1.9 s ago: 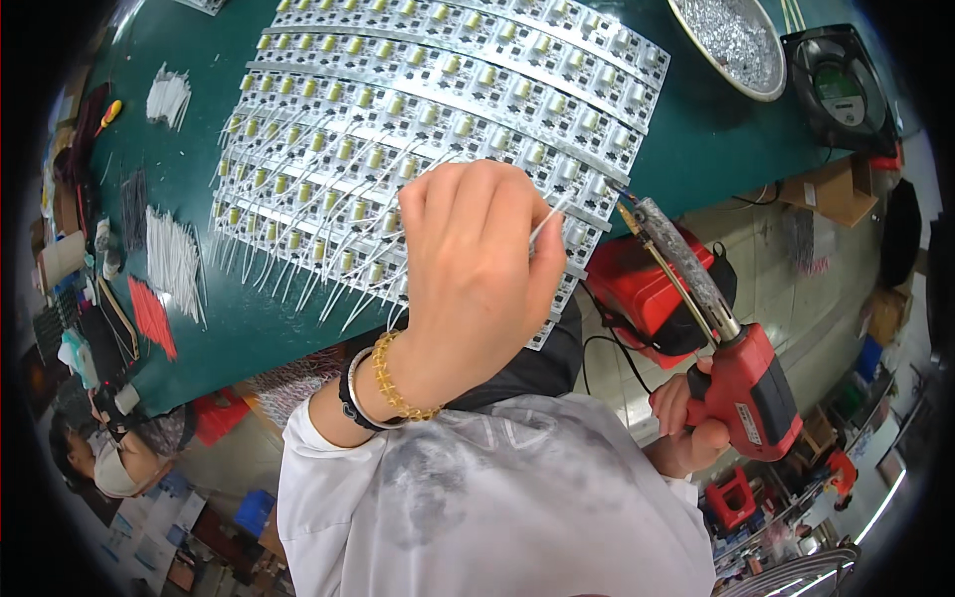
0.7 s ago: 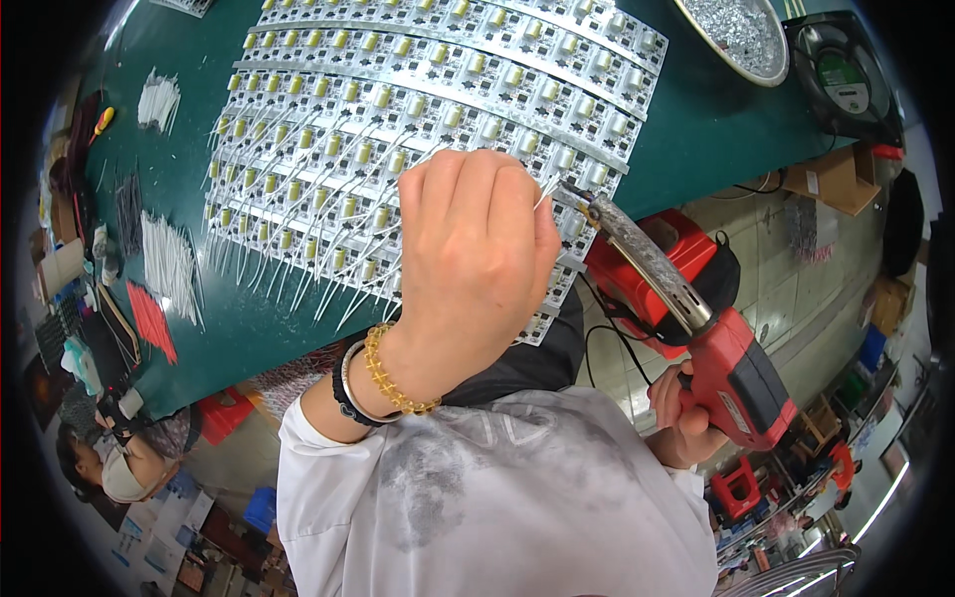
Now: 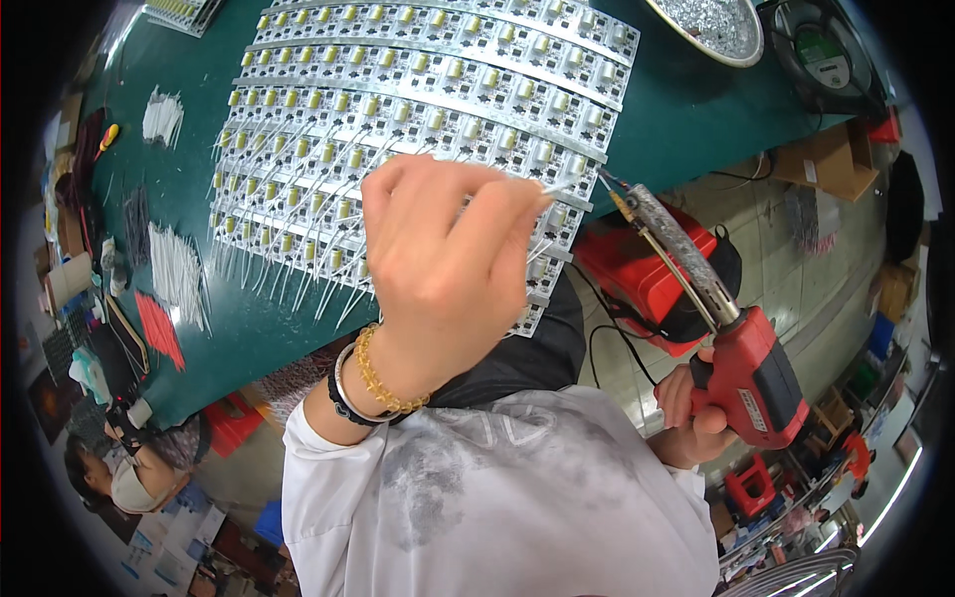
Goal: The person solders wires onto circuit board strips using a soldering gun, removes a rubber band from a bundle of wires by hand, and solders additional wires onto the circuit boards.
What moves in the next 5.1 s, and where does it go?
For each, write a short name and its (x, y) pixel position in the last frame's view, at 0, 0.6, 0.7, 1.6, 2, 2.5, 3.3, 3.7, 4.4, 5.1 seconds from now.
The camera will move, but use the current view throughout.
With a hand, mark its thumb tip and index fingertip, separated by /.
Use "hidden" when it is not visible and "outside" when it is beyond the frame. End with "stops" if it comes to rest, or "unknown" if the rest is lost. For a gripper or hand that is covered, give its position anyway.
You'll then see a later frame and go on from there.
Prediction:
red soldering gun: (739, 351) (723, 351) (723, 351) (730, 356) (726, 358) (730, 364) (726, 362) (771, 359) hidden outside
small bunch of white wires: (552, 190) (542, 213) (541, 213) (544, 205) (554, 211) (557, 209) (559, 214) (388, 127) (210, 73) (249, 77)
left hand: (527, 195)/(516, 209) (540, 216)/(528, 225) (540, 216)/(527, 226) (538, 213)/(528, 223) (543, 210)/(543, 226) (547, 210)/(541, 228) (550, 214)/(544, 232) (547, 206)/(541, 217) (205, 86)/(209, 91) (249, 86)/(244, 94)
right hand: (715, 434)/(697, 332) (709, 430)/(685, 352) (709, 430)/(686, 352) (713, 429)/(692, 340) (709, 434)/(690, 356) (720, 402)/(693, 357) (701, 436)/(687, 367) (720, 432)/(734, 314) unknown

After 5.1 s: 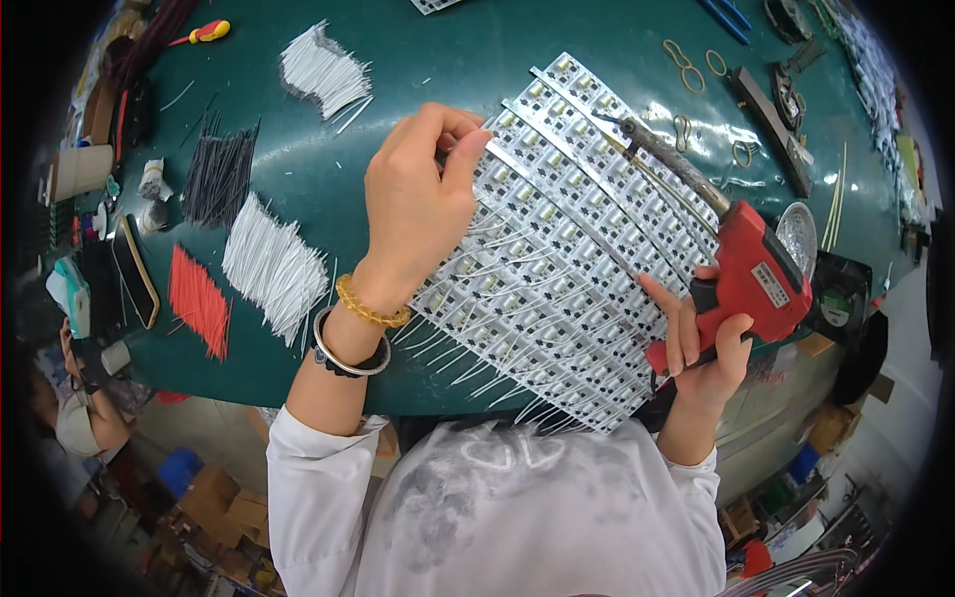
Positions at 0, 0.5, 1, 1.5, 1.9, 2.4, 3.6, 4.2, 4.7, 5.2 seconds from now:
red soldering gun: (746, 261) (790, 316) (686, 242) (680, 243) (698, 255) (703, 262) (699, 279) (701, 283) (683, 280) (703, 284)
small bunch of white wires: (483, 127) (475, 117) (465, 146) (465, 148) (462, 148) (485, 134) (475, 144) (496, 162) (494, 165) hidden
left hand: (479, 138)/(467, 139) (472, 132)/(460, 139) (476, 143)/(457, 146) (477, 145)/(458, 148) (474, 146)/(458, 147) (477, 138)/(468, 138) (483, 144)/(466, 155) (501, 164)/(487, 167) stops
right hand: (757, 313)/(699, 263) (768, 387)/(730, 300) (685, 321)/(658, 263) (654, 326)/(652, 269) (670, 344)/(663, 274) (689, 340)/(670, 270) (631, 347)/(642, 312) (679, 361)/(670, 291) (661, 345)/(654, 307) (665, 360)/(662, 309)

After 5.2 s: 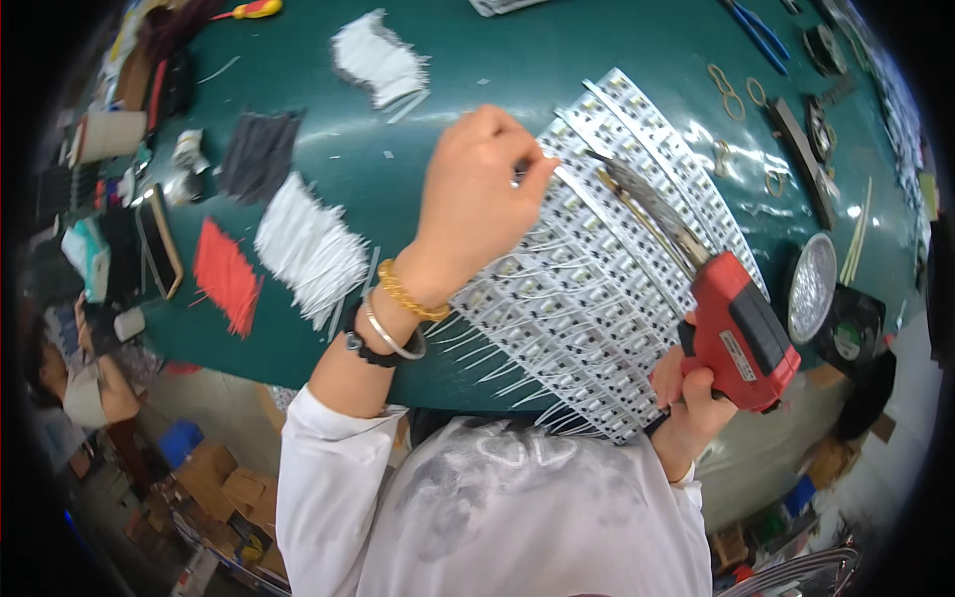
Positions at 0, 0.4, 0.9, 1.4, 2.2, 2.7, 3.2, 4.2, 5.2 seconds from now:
red soldering gun: (728, 306) (742, 332) (744, 334) (738, 324) (741, 312) (737, 313) (723, 308) (741, 331) (728, 326)
small bunch of white wires: hidden hidden (427, 75) (552, 165) (537, 153) (539, 167) (540, 171) (557, 193) (556, 195)
left hand: (550, 166)/(532, 171) (400, 100)/(392, 93) (427, 89)/(419, 90) (553, 169)/(544, 168) (535, 159)/(528, 162) (548, 166)/(534, 168) (551, 168)/(532, 173) (564, 194)/(551, 196) (562, 190)/(551, 187)
right hand: (687, 375)/(687, 327) (711, 390)/(711, 321) (713, 390)/(710, 327) (706, 393)/(705, 318) (722, 385)/(705, 312) (713, 392)/(696, 317) (701, 381)/(690, 325) (717, 409)/(706, 334) (685, 393)/(693, 340)

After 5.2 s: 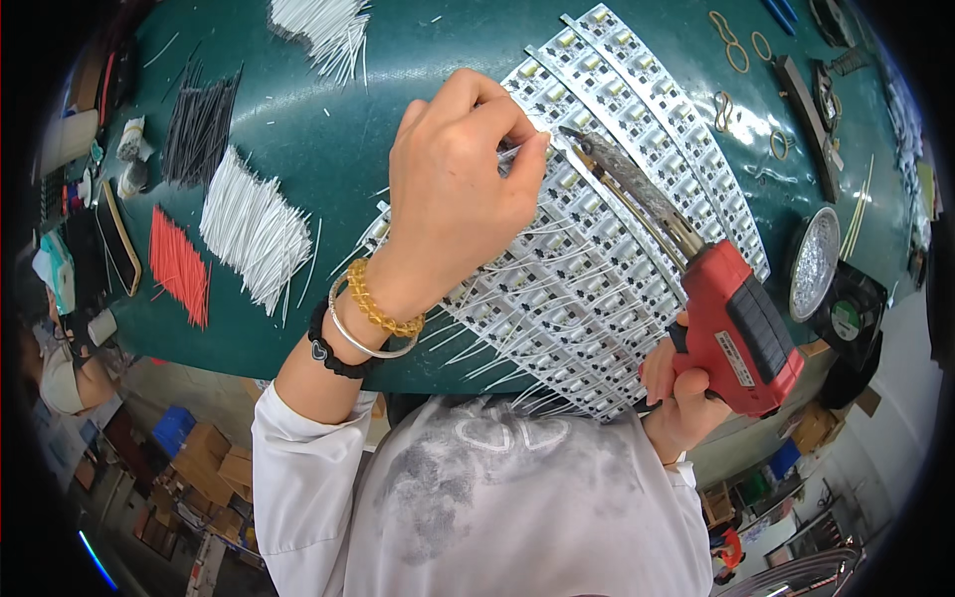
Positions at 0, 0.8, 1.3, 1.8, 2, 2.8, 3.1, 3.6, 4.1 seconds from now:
red soldering gun: (728, 301) (743, 326) (732, 315) (715, 310) (701, 316) (727, 331) (719, 323) (731, 332) (742, 345)
small bunch of white wires: (525, 146) (533, 106) (539, 145) (532, 146) (531, 143) (552, 164) (552, 164) (549, 162) hidden
left hand: (533, 140)/(520, 137) (528, 126)/(514, 130) (546, 143)/(528, 148) (546, 140)/(526, 141) (545, 140)/(525, 143) (560, 160)/(545, 155) (559, 162)/(544, 164) (559, 161)/(543, 163) (548, 153)/(545, 148)
right hand: (680, 378)/(688, 313) (703, 408)/(700, 313) (699, 399)/(698, 316) (667, 380)/(681, 322) (638, 372)/(661, 335) (698, 409)/(695, 329) (672, 392)/(689, 337) (693, 409)/(700, 326) (706, 424)/(706, 333)

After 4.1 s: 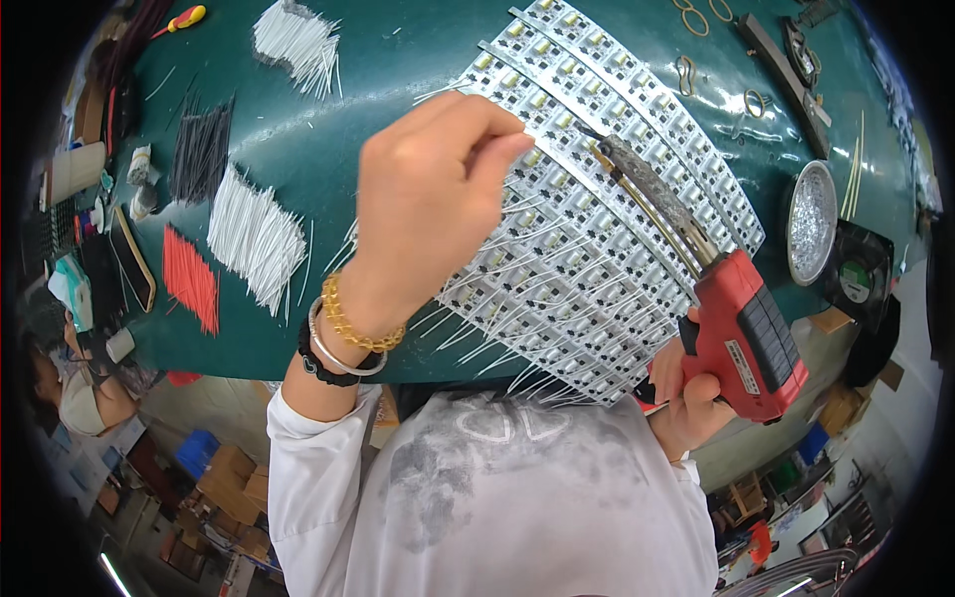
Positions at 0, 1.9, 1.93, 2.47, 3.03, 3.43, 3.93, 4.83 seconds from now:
red soldering gun: (737, 309) (735, 316) (736, 312) (745, 319) (747, 342) (733, 337) (720, 315) (736, 330)
small bunch of white wires: hidden hidden hidden (341, 79) (442, 127) (538, 169) (544, 172) (547, 151)
left hand: (511, 137)/(508, 132) (371, 65)/(354, 65) (346, 66)/(329, 69) (320, 85)/(310, 87) (440, 134)/(430, 139) (541, 169)/(526, 175) (542, 170)/(530, 182) (533, 161)/(530, 159)
right hand: (704, 393)/(701, 303) (698, 371)/(689, 349) (701, 371)/(696, 328) (706, 373)/(706, 311) (708, 405)/(716, 333) (704, 413)/(701, 327) (696, 398)/(684, 323) (695, 406)/(702, 326)

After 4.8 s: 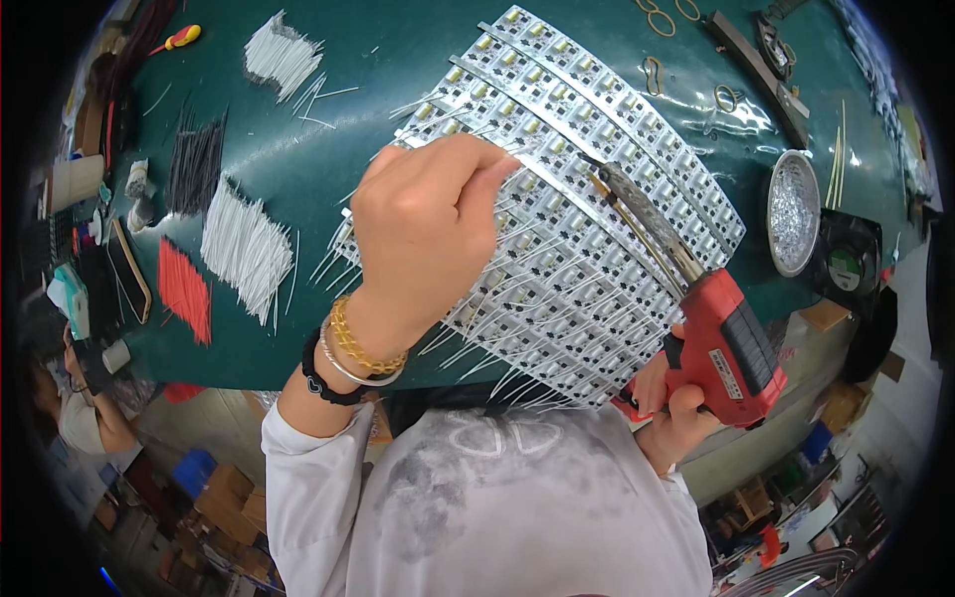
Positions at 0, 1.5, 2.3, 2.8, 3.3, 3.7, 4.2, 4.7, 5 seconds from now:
red soldering gun: (719, 322) (718, 326) (704, 332) (707, 337) (711, 338) (712, 339) (717, 353) (697, 345) (710, 354)
small bunch of white wires: (515, 155) (519, 170) (524, 194) (529, 194) (527, 193) (543, 184) stops
left hand: (503, 166)/(499, 164) (516, 167)/(504, 166) (536, 190)/(521, 194) (539, 188)/(524, 192) (538, 188)/(523, 191) (535, 188)/(522, 191) (551, 190)/(534, 194) stops
right hand: (680, 401)/(686, 323) (683, 403)/(678, 321) (680, 412)/(670, 341) (678, 412)/(674, 341) (672, 410)/(671, 332) (680, 413)/(673, 329) (688, 424)/(675, 341) (642, 406)/(656, 359) (637, 408)/(657, 370)

